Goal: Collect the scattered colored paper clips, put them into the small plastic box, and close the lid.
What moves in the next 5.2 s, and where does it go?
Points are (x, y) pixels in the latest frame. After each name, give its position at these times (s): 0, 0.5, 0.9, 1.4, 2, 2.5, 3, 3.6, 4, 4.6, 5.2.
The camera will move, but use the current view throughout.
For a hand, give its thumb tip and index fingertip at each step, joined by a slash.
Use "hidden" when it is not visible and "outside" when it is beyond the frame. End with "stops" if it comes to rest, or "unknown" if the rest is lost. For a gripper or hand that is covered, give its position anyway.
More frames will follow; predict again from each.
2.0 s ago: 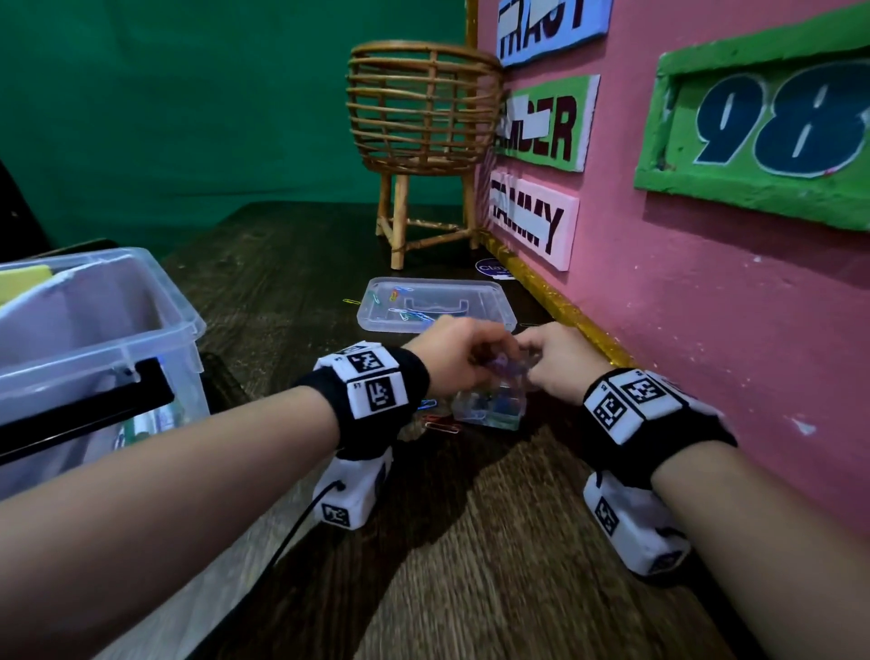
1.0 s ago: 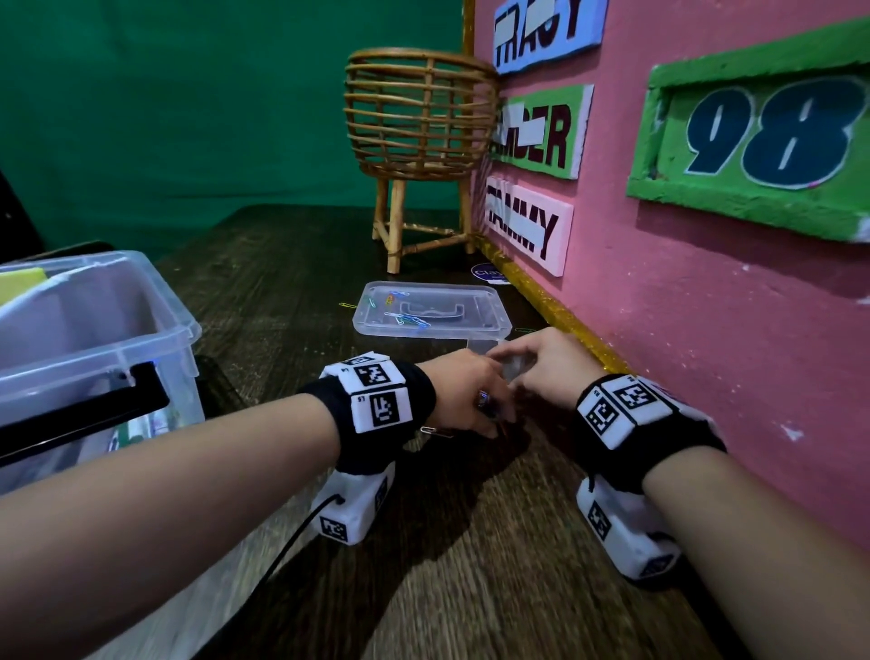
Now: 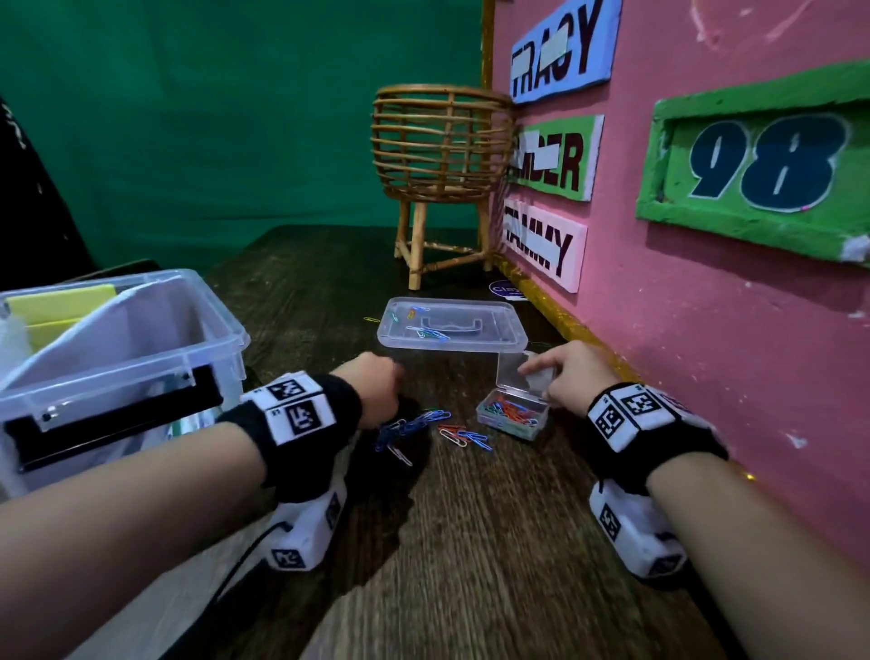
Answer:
small clear plastic box: (514, 407) (519, 401) (519, 402) (507, 410) (502, 412) (504, 420) (503, 415) (511, 411) (508, 411) (495, 417) (504, 421)
bunch of colored paper clips: (428, 427) (453, 430) (432, 443) (417, 445) (457, 398) (509, 402) (498, 411) hidden hidden hidden hidden
small bunch of paper clips: hidden hidden hidden hidden (392, 447) (392, 447) (392, 447) (392, 447) (396, 450) (470, 395) (507, 419)
left hand: (392, 390)/(399, 387) (465, 446)/(478, 406) (446, 436)/(457, 437) (401, 463)/(426, 438) (454, 394)/(466, 388) (508, 401)/(521, 392) (493, 378)/(504, 380) (403, 484)/(405, 404) (385, 452)/(400, 439) (466, 389)/(474, 383) (478, 428)/(512, 418)
right hand: (552, 388)/(520, 373) (558, 381)/(527, 365) (557, 383)/(528, 366) (543, 392)/(511, 372) (535, 404)/(502, 380) (531, 404)/(502, 375) (536, 405)/(504, 378) (544, 394)/(516, 378) (547, 399)/(512, 381) (527, 407)/(498, 387) (532, 406)/(498, 383)

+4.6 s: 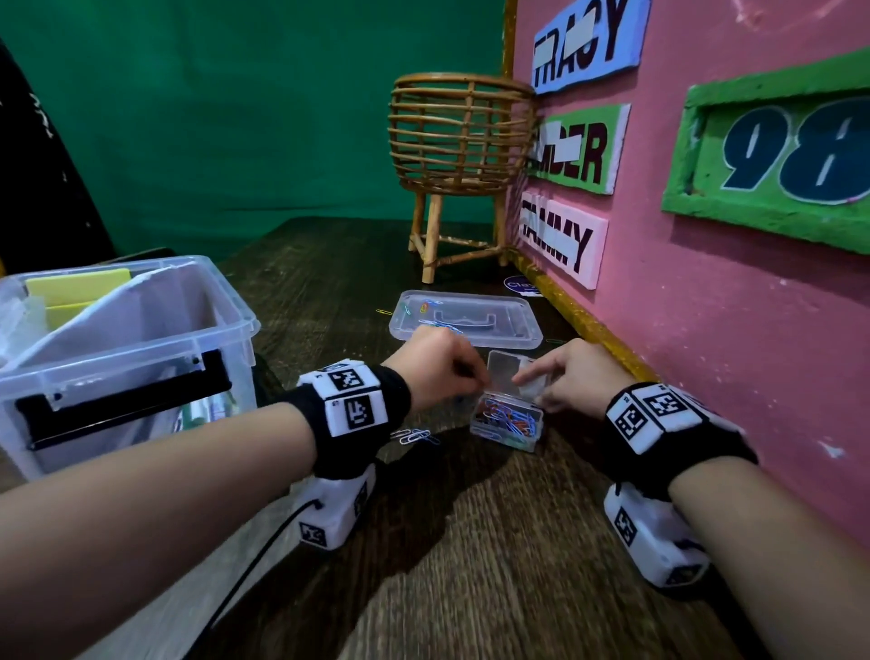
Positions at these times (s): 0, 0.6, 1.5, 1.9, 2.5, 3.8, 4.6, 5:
small clear plastic box: (507, 414) (516, 418) (508, 416) (505, 412) (505, 411) (509, 408) (531, 395) (523, 393)
small bunch of paper clips: (483, 389) (521, 415) hidden hidden hidden hidden hidden hidden
blue and white paper clips: (412, 435) (412, 435) (412, 435) (412, 435) (428, 444) (448, 432) hidden hidden
left hand: (477, 384)/(486, 378) (489, 423)/(524, 415) (494, 397)/(518, 397) (409, 441)/(411, 425) (416, 436)/(420, 439) (439, 429)/(435, 430) (381, 329)/(377, 323) (385, 334)/(384, 329)
right hand: (541, 404)/(510, 383) (545, 403)/(510, 379) (539, 406)/(512, 379) (537, 403)/(511, 381) (538, 403)/(512, 382) (543, 399)/(512, 376) (562, 375)/(536, 360) (549, 374)/(525, 361)

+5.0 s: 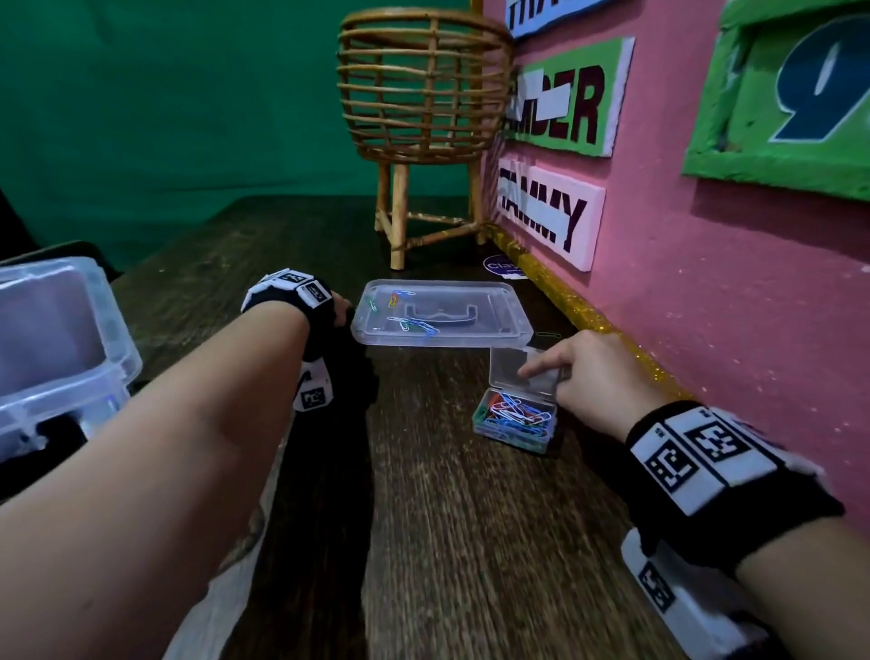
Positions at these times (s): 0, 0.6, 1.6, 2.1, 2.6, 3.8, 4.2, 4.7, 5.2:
small clear plastic box: (517, 411) (511, 416) (526, 426) (529, 429) (588, 486) (541, 480) (503, 505) (362, 431) (371, 431)
clear storage box lid with handle: (442, 313) (443, 314) (438, 350) (425, 359) (433, 366) (346, 312) (328, 332) stops
bunch of mixed-color paper clips: (416, 324) (415, 327) (404, 364) (400, 378) (399, 379) (492, 502) stops
green paper clips: hidden hidden hidden hidden hidden outside outside outside (515, 499)
left hand: (353, 330)/(352, 324) (377, 359)/(361, 372) (403, 356)/(389, 349) (324, 357)/(305, 358) (320, 330)/(303, 330) (292, 293)/(231, 293) (490, 444)/(484, 443) (331, 385)/(322, 390) (338, 382)/(333, 397)
right hand: (547, 387)/(517, 371) (533, 388)/(508, 381) (546, 393)/(525, 391) (542, 394)/(527, 392) (595, 442)/(575, 448) (556, 444)/(543, 446) (552, 471)/(517, 479) outside (554, 454)/(610, 422)

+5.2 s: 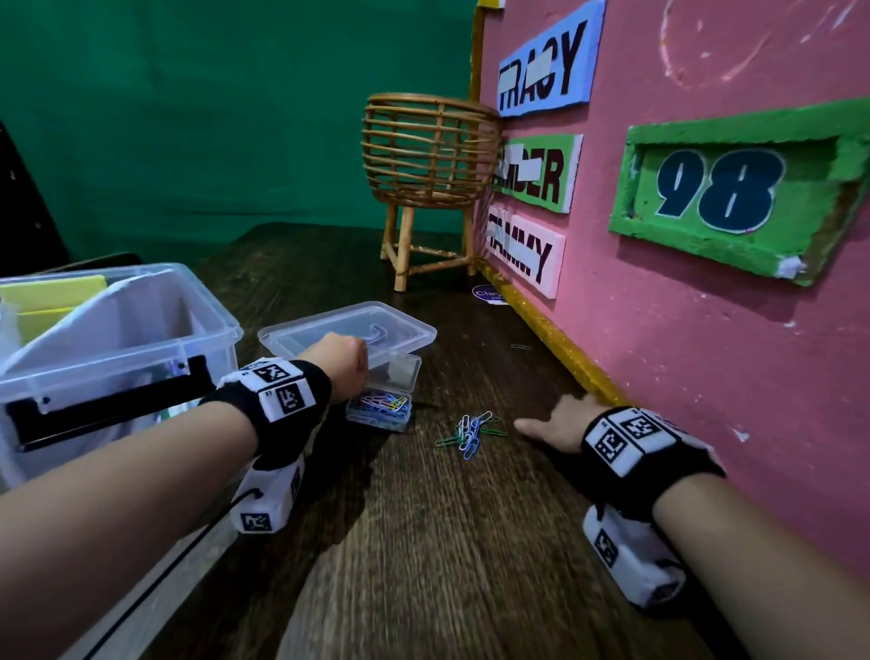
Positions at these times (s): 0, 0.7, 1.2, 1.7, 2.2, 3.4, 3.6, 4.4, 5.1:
small clear plastic box: (382, 403) (386, 396) (385, 390) (390, 395) (391, 403) (447, 381) (461, 374) (464, 392) (464, 399)
bunch of mixed-color paper clips: (470, 433) (448, 436) (447, 441) (447, 441) (447, 441) (447, 441) (447, 445) (460, 386) (463, 400)
left hand: (360, 364)/(354, 376) (371, 354)/(366, 361) (375, 352)/(370, 353) (384, 351)/(380, 351) (387, 359)/(367, 359) (440, 367)/(426, 369) (470, 439)/(475, 409) (454, 386)/(462, 374) (459, 383)/(463, 382)
right hand: (515, 420)/(559, 405) (476, 433)/(471, 405) (524, 361)/(517, 357) (518, 351)/(511, 342) (477, 414)/(461, 420) (465, 380)/(459, 355) (482, 382)/(472, 363) (499, 373)/(487, 375) (483, 389)/(478, 384)

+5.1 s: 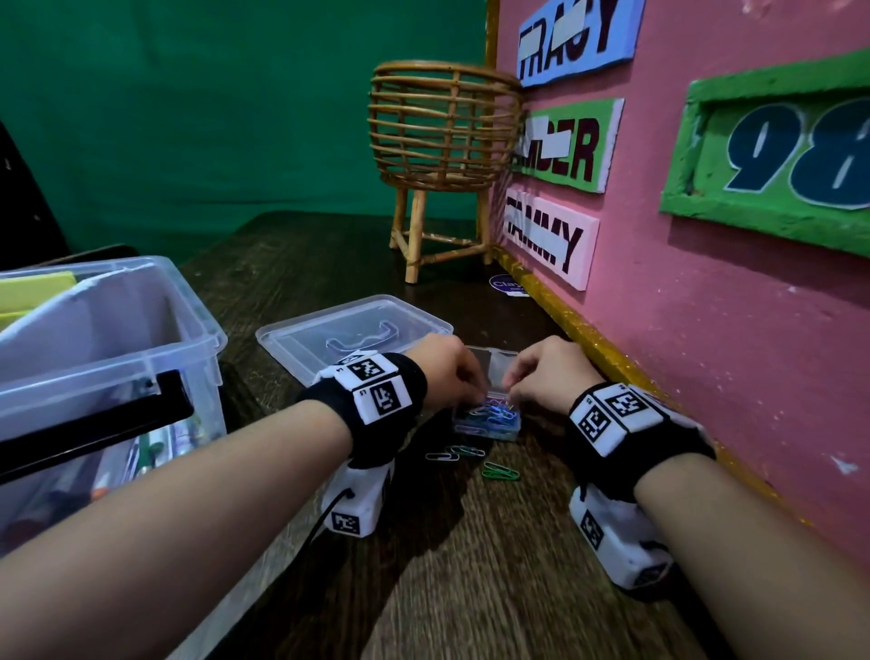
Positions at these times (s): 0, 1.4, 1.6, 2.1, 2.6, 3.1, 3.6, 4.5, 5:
small clear plastic box: (488, 410) (489, 403) (477, 411) (484, 403) (484, 403) (483, 407) (482, 414) (479, 392) hidden
green paper clips: (499, 471) (472, 421) (489, 393) hidden hidden hidden hidden hidden hidden
left hand: (483, 392)/(486, 390) (462, 422)/(477, 413) (485, 394)/(493, 382) (457, 444)/(427, 433) (449, 438)/(434, 433) (490, 377)/(488, 369) (480, 388)/(465, 380) (480, 383)/(455, 361) unknown
right hand: (510, 397)/(505, 394) (514, 378)/(491, 383) (515, 378)/(487, 385) (516, 370)/(495, 375) (518, 363)/(496, 373) (513, 354)/(505, 368) (469, 409)/(481, 391) (470, 429)/(462, 371) unknown

